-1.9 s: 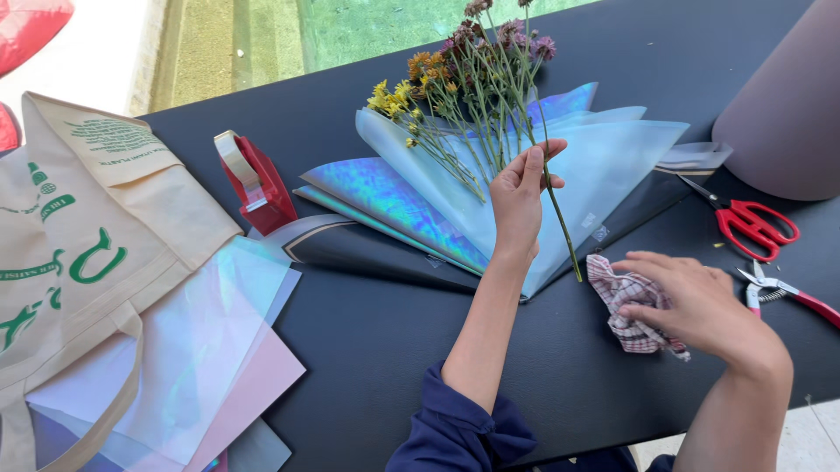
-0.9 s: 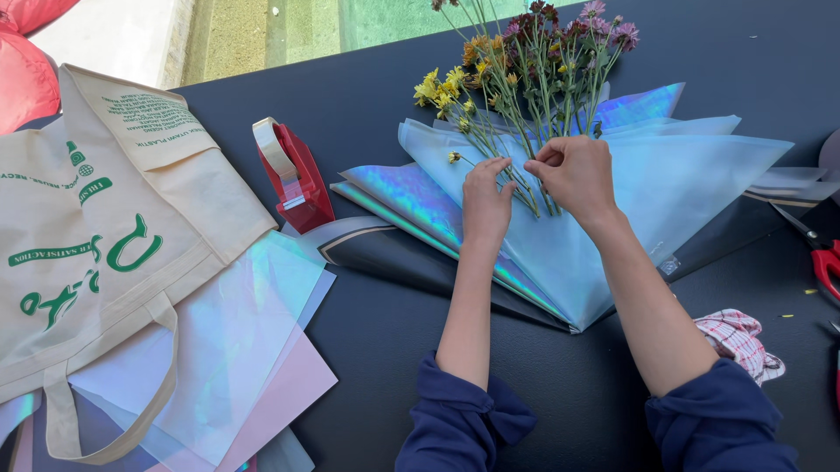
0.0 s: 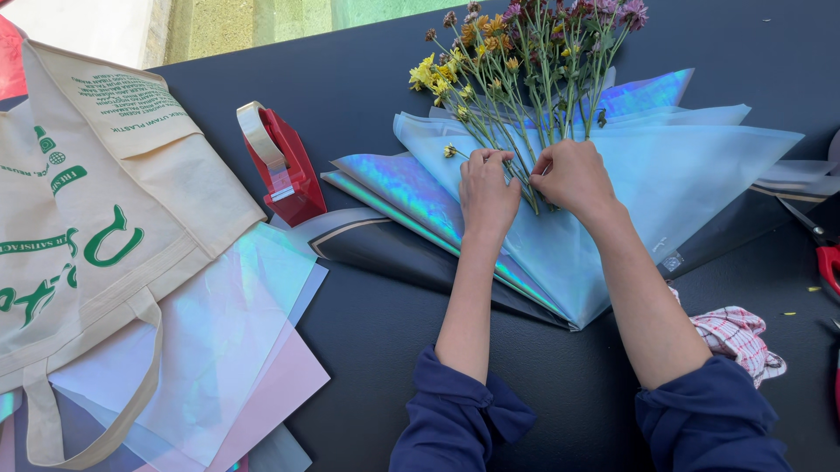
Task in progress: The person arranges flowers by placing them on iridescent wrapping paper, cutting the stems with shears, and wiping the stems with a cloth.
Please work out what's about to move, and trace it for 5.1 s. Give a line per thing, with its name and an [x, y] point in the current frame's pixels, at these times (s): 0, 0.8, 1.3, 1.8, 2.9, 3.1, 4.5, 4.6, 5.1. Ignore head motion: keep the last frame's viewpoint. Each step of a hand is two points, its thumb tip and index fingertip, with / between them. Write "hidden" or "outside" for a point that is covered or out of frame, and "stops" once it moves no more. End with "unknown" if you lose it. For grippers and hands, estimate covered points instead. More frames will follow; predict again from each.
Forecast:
piece of clear tape: hidden hidden hidden [265, 185] [276, 191] [278, 194] [496, 136] [514, 146] [520, 141]
left hand: [512, 180]/[510, 159] [506, 174]/[512, 150] [361, 181]/[352, 150] [273, 205]/[253, 187] [281, 198]/[291, 200] [281, 200]/[291, 201] [472, 153]/[480, 141] [502, 163]/[513, 148] [498, 154]/[506, 145]
right hand: [538, 177]/[538, 174] [537, 175]/[538, 173] [372, 166]/[365, 163] [269, 180]/[268, 184] [271, 191]/[278, 194] [271, 195]/[280, 194] [516, 130]/[519, 90] [518, 145]/[525, 99] [543, 137]/[558, 86]

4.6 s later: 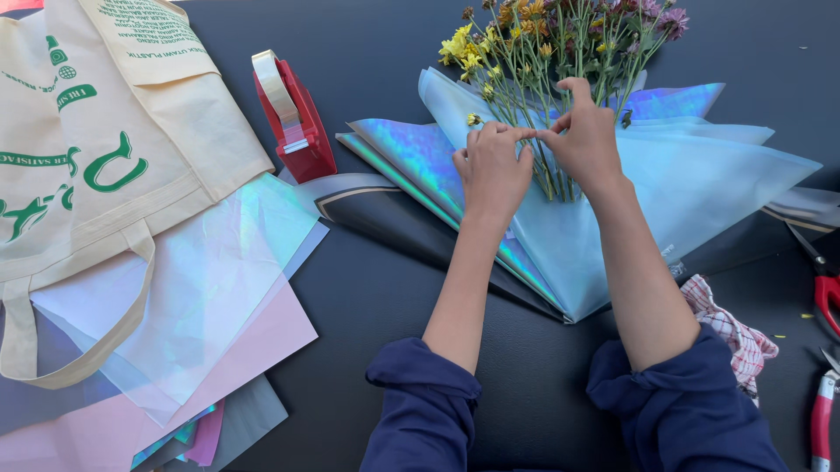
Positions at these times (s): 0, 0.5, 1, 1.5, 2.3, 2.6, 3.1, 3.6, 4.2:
piece of clear tape: [537, 134] [544, 131] [535, 129] [542, 107] [533, 119] stops
left hand: [522, 149]/[536, 136] [518, 142]/[527, 134] [521, 130]/[521, 125] [538, 132]/[524, 120] [543, 138]/[524, 122] [541, 138]/[523, 122] [538, 139]/[529, 127] stops
right hand: [541, 134]/[556, 88] [568, 129]/[592, 78] [551, 141]/[572, 94] [560, 89]/[557, 90] [534, 116]/[539, 119] [534, 119]/[538, 123] [545, 123]/[540, 121] [558, 119]/[542, 123] [566, 122]/[539, 128]

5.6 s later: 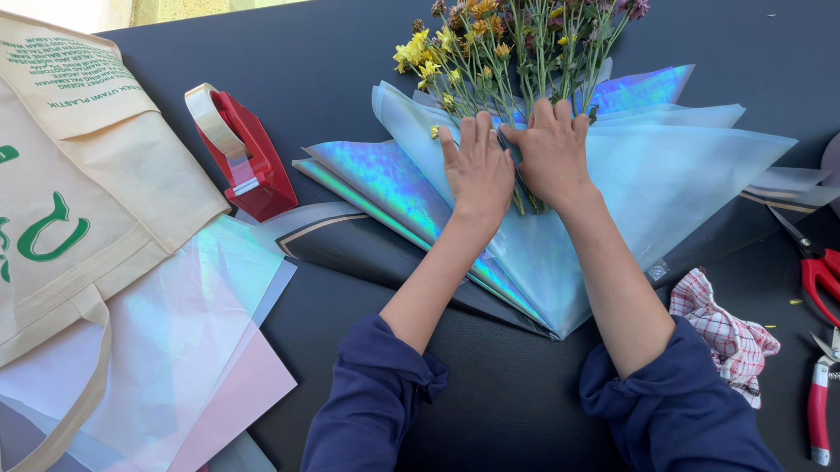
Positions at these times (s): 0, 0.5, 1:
right hand: [518, 150]/[503, 132] [541, 154]/[511, 138] [541, 158]/[509, 144]

